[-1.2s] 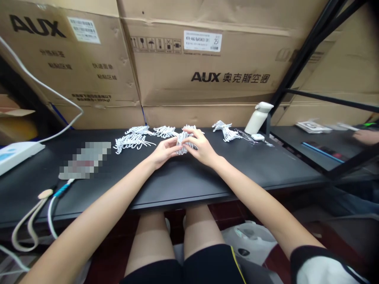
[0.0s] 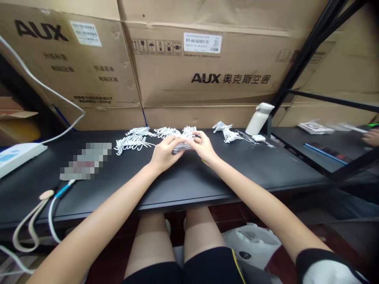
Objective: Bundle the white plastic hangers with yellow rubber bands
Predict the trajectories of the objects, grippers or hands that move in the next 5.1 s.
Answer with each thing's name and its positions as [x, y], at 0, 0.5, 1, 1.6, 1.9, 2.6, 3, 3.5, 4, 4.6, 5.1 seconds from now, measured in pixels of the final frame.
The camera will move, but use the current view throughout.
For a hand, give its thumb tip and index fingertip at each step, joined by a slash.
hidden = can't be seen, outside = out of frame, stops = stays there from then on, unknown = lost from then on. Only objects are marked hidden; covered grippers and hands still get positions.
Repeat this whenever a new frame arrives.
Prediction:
bunch of white plastic hangers: [182, 145] [190, 143] [184, 147] [183, 147] [184, 147] [184, 145] [183, 144] [188, 142] stops
left hand: [184, 152]/[186, 144] [183, 143]/[175, 137] [186, 153]/[186, 144] [187, 151]/[180, 149] [186, 151]/[180, 148] [186, 150]/[185, 142] [185, 147]/[185, 141] [175, 137]/[175, 137] [179, 144]/[179, 143] stops
right hand: [185, 140]/[191, 135] [194, 134]/[195, 133] [186, 140]/[188, 137] [184, 146]/[183, 148] [183, 148]/[183, 149] [194, 133]/[191, 132] [186, 138]/[184, 139] [192, 134]/[190, 137] [192, 136]/[191, 138] [191, 135]/[190, 137] [187, 136]/[187, 140]

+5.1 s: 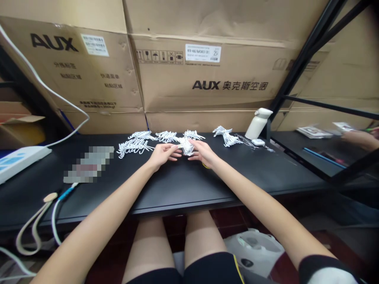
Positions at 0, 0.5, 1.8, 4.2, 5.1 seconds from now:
bunch of white plastic hangers: [187, 147] [210, 130] [212, 137] [204, 138] [206, 137]
bunch of white plastic hangers: [192, 135] [192, 135] [192, 135] [169, 149] [171, 149]
left hand: [180, 146]/[180, 148] [179, 143]/[180, 144] [173, 141]/[173, 142] [178, 156]/[175, 144] [180, 158]/[176, 143]
right hand: [188, 140]/[188, 144] [206, 134]/[213, 126] [209, 136]/[207, 134] [206, 142]/[210, 136] [182, 152]/[178, 150]

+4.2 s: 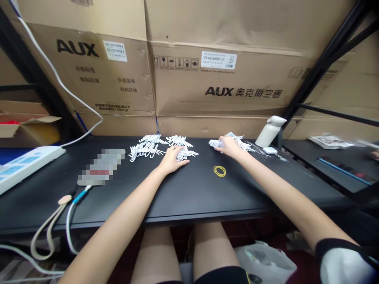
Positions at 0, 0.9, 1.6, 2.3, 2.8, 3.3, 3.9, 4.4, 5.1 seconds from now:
left hand: [188, 161]/[185, 149] [192, 163]/[186, 147] [191, 167]/[187, 149] [192, 166]/[186, 153] [192, 169]/[187, 153] [191, 166]/[185, 152] [191, 166]/[187, 148] [191, 166]/[189, 151] [189, 163]/[188, 151]
right hand: [217, 148]/[220, 142] [193, 157]/[189, 155] [193, 157]/[191, 157] [193, 158]/[191, 158] [193, 158]/[191, 158] [194, 158]/[191, 158] [194, 158]/[191, 156] [192, 158]/[189, 155] [194, 156]/[193, 153]

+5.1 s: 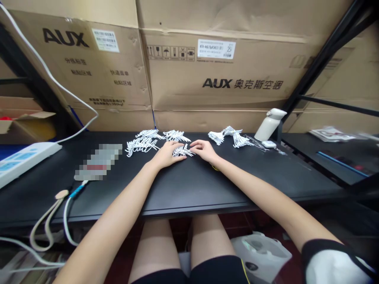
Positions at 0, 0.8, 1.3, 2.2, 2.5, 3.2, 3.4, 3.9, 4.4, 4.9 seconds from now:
single white plastic hanger: hidden [191, 148] [197, 138] [188, 141] [187, 142] [187, 142] [187, 142] [187, 143] hidden hidden
single white plastic hanger: hidden hidden hidden hidden hidden [194, 150] [195, 150] [197, 137] [187, 144] [188, 144]
left hand: [186, 158]/[185, 146] [184, 155]/[182, 145] [186, 150]/[183, 141] [184, 142]/[183, 142] stops
right hand: [191, 150]/[190, 148] [198, 152]/[196, 145] [206, 141]/[203, 140] [215, 161]/[215, 158] [207, 156]/[208, 155] [207, 151]/[206, 154] [204, 152]/[204, 153] [203, 143]/[203, 144] [195, 148]/[195, 150] [193, 148]/[194, 149]

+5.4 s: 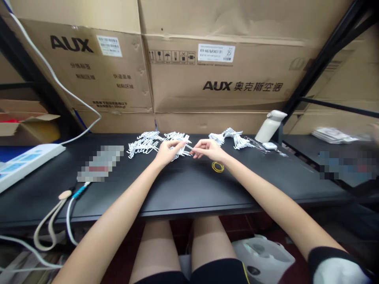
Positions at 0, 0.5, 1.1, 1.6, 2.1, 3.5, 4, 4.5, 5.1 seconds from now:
single white plastic hanger: hidden hidden hidden hidden hidden [183, 154] [190, 152] [187, 140] [181, 146]
left hand: [186, 143]/[187, 148] [188, 145]/[187, 149] [186, 146]/[185, 137] [185, 144]/[185, 139] [182, 141]/[184, 136] [170, 133]/[172, 136] [169, 133]/[171, 135] [174, 137]/[176, 136] [181, 141]/[183, 141]
right hand: [193, 150]/[194, 152] [193, 153]/[195, 154] [193, 152]/[193, 154] [192, 151]/[191, 152] [190, 151]/[189, 153] [186, 157]/[186, 155] [194, 157]/[194, 156] [191, 146]/[192, 146] [184, 152]/[186, 154]

